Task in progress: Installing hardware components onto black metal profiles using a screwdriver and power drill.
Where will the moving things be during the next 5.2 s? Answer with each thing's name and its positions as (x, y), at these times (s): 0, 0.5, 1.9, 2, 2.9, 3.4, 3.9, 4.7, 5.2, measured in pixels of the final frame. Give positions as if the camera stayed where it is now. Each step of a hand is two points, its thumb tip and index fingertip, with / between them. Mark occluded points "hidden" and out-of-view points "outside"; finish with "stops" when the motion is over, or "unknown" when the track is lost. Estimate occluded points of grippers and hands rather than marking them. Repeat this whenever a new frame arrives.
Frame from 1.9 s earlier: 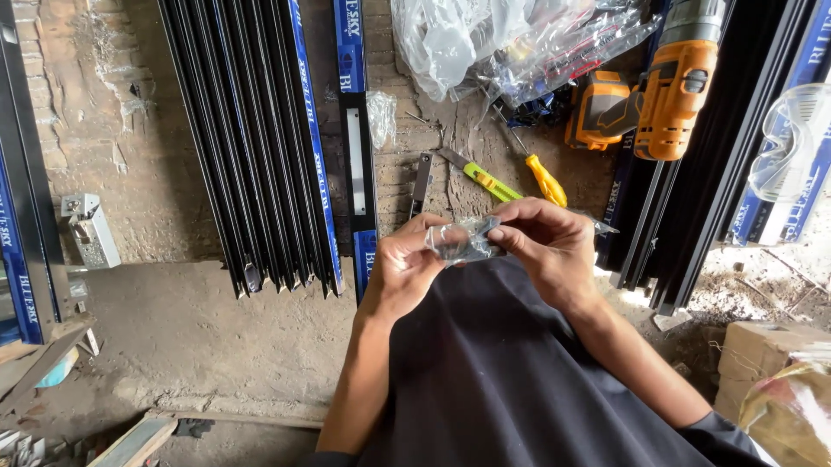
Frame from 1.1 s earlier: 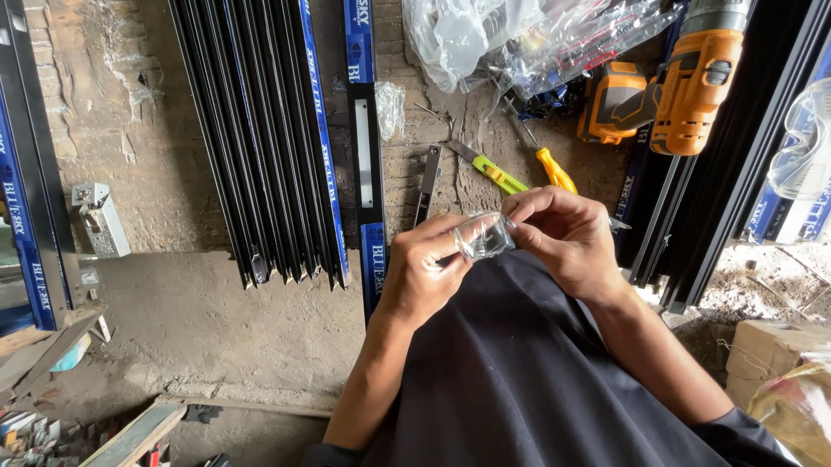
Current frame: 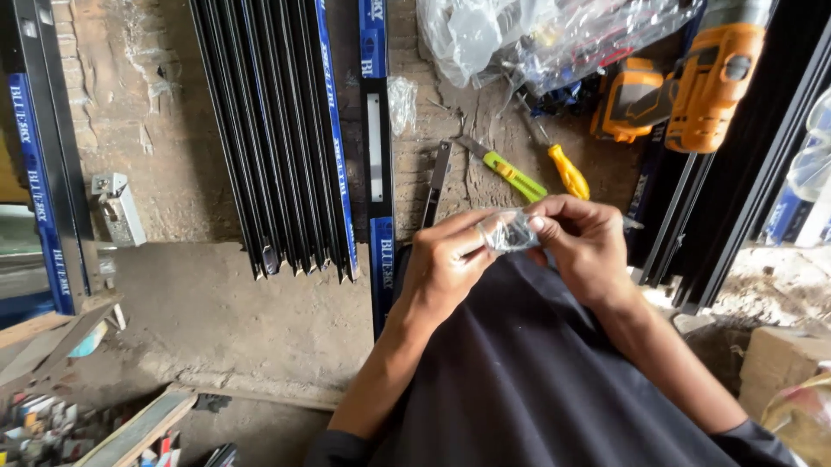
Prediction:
small clear bag of screws: (508, 231) (513, 236) (514, 227) (517, 227) (529, 227) (560, 211) (503, 234) (506, 229) (508, 239)
left hand: (507, 243)/(512, 224) (513, 243)/(519, 228) (510, 234)/(504, 221) (504, 232)/(503, 220) (488, 203)/(491, 196) (486, 203)/(482, 194) (493, 228)/(503, 220) (489, 233)/(508, 209) (516, 238)/(520, 226)
right hand: (526, 221)/(527, 229) (530, 228)/(530, 231) (524, 226)/(520, 211) (527, 226)/(523, 212) (548, 232)/(533, 221) (574, 220)/(564, 205) (530, 249)/(514, 211) (541, 235)/(565, 175) (528, 245)/(543, 189)

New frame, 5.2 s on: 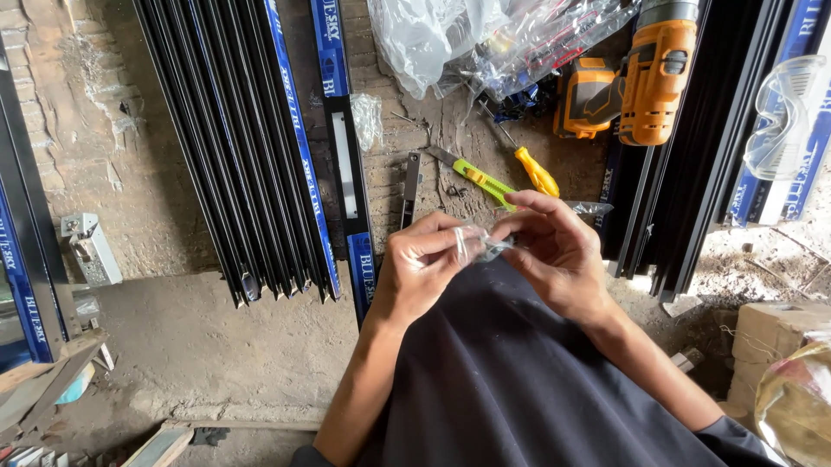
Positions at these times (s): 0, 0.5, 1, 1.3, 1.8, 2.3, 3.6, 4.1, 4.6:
small clear bag of screws: (480, 244) (495, 225) (515, 190) (507, 159) (482, 128) stops
black slotted metal profile with blue tape: (344, 165) (344, 165) (344, 165) (344, 165) (328, 172) (333, 170) (344, 173) (353, 186) (357, 200)
black recessed latch handle: (410, 189) (410, 189) (410, 189) (410, 189) (410, 189) (412, 210) (470, 195) (368, 184) (369, 204)
left hand: (482, 245)/(485, 233) (463, 228)/(473, 216) (455, 207)/(457, 199) (437, 204)/(431, 199) (372, 259)/(358, 244) (417, 246)/(409, 244) (380, 256)/(345, 223) (389, 290)/(344, 248) (377, 274)/(345, 251)
right hand: (496, 250)/(504, 194) (478, 235)/(472, 215) (502, 206)/(507, 176) (491, 171)/(500, 145) (490, 161)/(480, 133) (451, 228)/(433, 196) (459, 229)/(455, 203) (367, 219)/(380, 209) (362, 236)/(386, 184)

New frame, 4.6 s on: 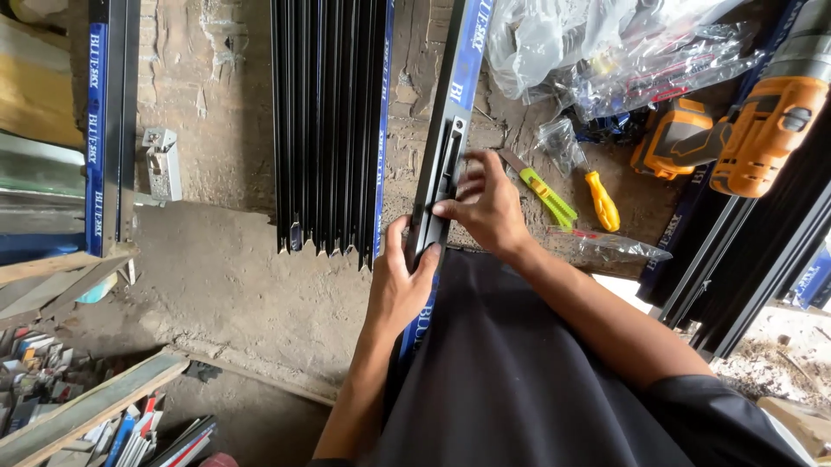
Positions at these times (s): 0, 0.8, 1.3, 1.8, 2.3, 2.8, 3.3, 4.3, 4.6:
black slotted metal profile with blue tape: (443, 169) (454, 157) (472, 167) (534, 126) (516, 150) (505, 139) (448, 171) (419, 162) (419, 162)
orange cordless drill: (761, 132) (761, 132) (761, 132) (761, 132) (761, 132) (761, 132) (763, 141) (630, 264) (630, 274)
left hand: (437, 246)/(410, 217) (446, 255)/(425, 219) (393, 201)/(424, 219) (490, 185)/(485, 196) (490, 203)/(480, 210) (517, 186)/(513, 176) (452, 208)/(437, 196) (425, 204)/(410, 183) (416, 204)/(399, 188)
right hand: (430, 207)/(463, 165) (412, 214)/(466, 144) (468, 156)/(472, 126) (529, 144)/(521, 116) (512, 164)/(508, 128) (518, 176)/(527, 153) (681, 122)/(702, 135) (598, 277)/(614, 293) (601, 279)/(610, 280)

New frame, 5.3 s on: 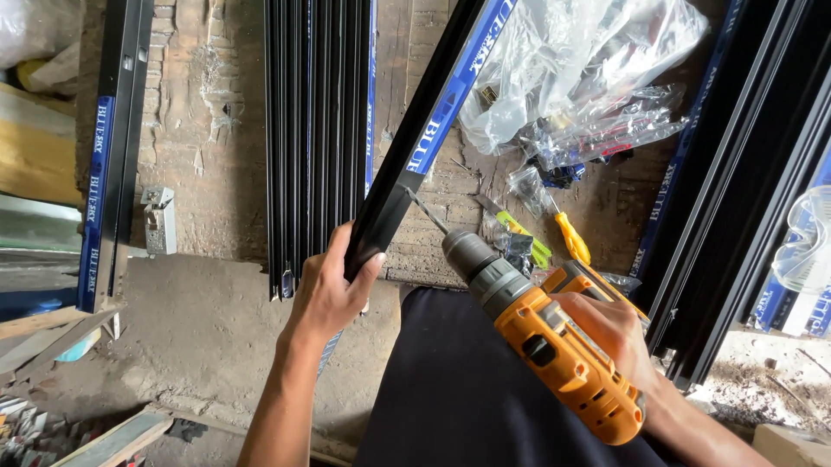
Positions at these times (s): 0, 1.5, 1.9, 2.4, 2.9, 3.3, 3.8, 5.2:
black slotted metal profile with blue tape: (382, 218) (380, 183) (328, 169) (332, 179) (358, 185) (344, 178) (342, 169) (523, 262)
orange cordless drill: (552, 345) (575, 376) (521, 415) (492, 418) (499, 418) (489, 428) (621, 324) (608, 205)
left hand: (379, 262)/(366, 228) (386, 209)/(371, 205) (338, 168)/(335, 148) (344, 175)/(345, 160) (371, 187)/(371, 176) (362, 180)/(356, 164) (358, 171)/(356, 159) (532, 307)/(499, 238)
right hand: (543, 331)/(557, 330) (555, 348)/(571, 363) (532, 388)/(552, 393) (503, 381)/(507, 356) (517, 391)/(522, 369) (512, 382)/(515, 366) (608, 332)/(612, 309) (550, 247)/(554, 229)

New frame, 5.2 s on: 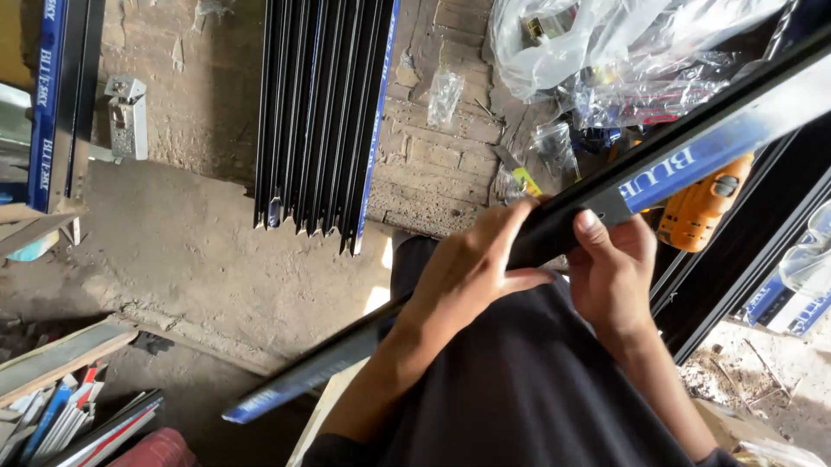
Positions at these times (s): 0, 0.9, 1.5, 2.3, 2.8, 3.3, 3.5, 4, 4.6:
black slotted metal profile with blue tape: (552, 230) (642, 281) (604, 248) (599, 237) (594, 236) (591, 234) (591, 234) (566, 230) (543, 199)
left hand: (558, 279)/(538, 198) (447, 211)/(452, 220) (464, 231)/(467, 228) (468, 269)/(511, 266) (496, 278)/(492, 265) (528, 281)/(520, 277) (528, 284)/(515, 277) (500, 278)/(488, 266) (477, 286)/(475, 248)
right hand: (581, 217)/(588, 198) (723, 254)/(728, 254) (674, 201)/(684, 196) (660, 190)/(677, 188) (654, 188)/(670, 187) (648, 184)/(664, 184) (647, 184)/(662, 181) (612, 188)/(634, 178) (583, 143)/(621, 139)

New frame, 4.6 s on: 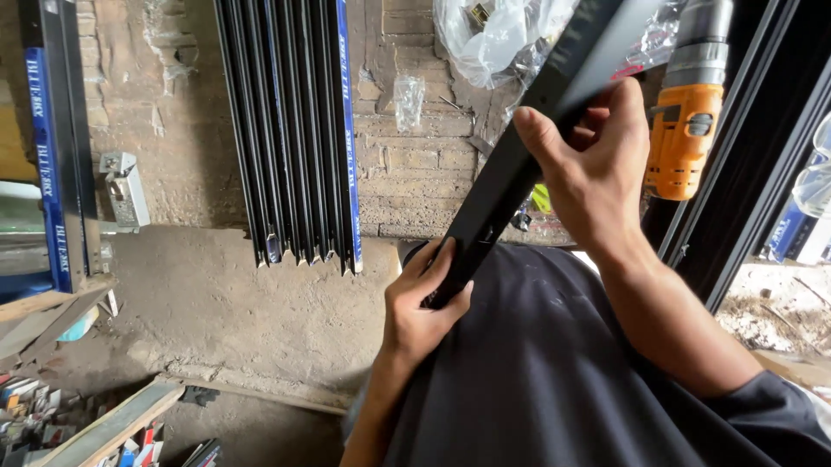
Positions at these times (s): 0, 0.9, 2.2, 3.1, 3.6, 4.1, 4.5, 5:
black slotted metal profile with blue tape: (506, 182) (365, 164) (378, 164) (389, 158) (378, 164) (370, 162) (362, 165) (359, 167)
black recessed latch handle: hidden (366, 164) (383, 162) (396, 155) (385, 165) (378, 161) (370, 164) (366, 165)
yellow-handled screwdriver: (558, 168) (558, 168) (558, 168) (558, 168) (562, 166) (579, 171) (576, 259) (554, 270)
small silver screw: hidden hidden (478, 185) (430, 227) (395, 258) (389, 251) (384, 251) (382, 254)
left hand: (467, 280)/(455, 244) (384, 296)/(400, 260) (393, 293)/(405, 259) (411, 301)/(416, 269) (399, 301)/(390, 253) (393, 295)/(376, 257) (388, 296)/(370, 259) (386, 299)/(367, 261)
right hand: (525, 118)/(565, 104) (533, 199)/(535, 202) (484, 195)/(483, 190) (398, 263)/(433, 232) (580, 205)/(570, 173) (601, 189)/(606, 161) (628, 256)/(604, 254) (612, 264)/(589, 265)

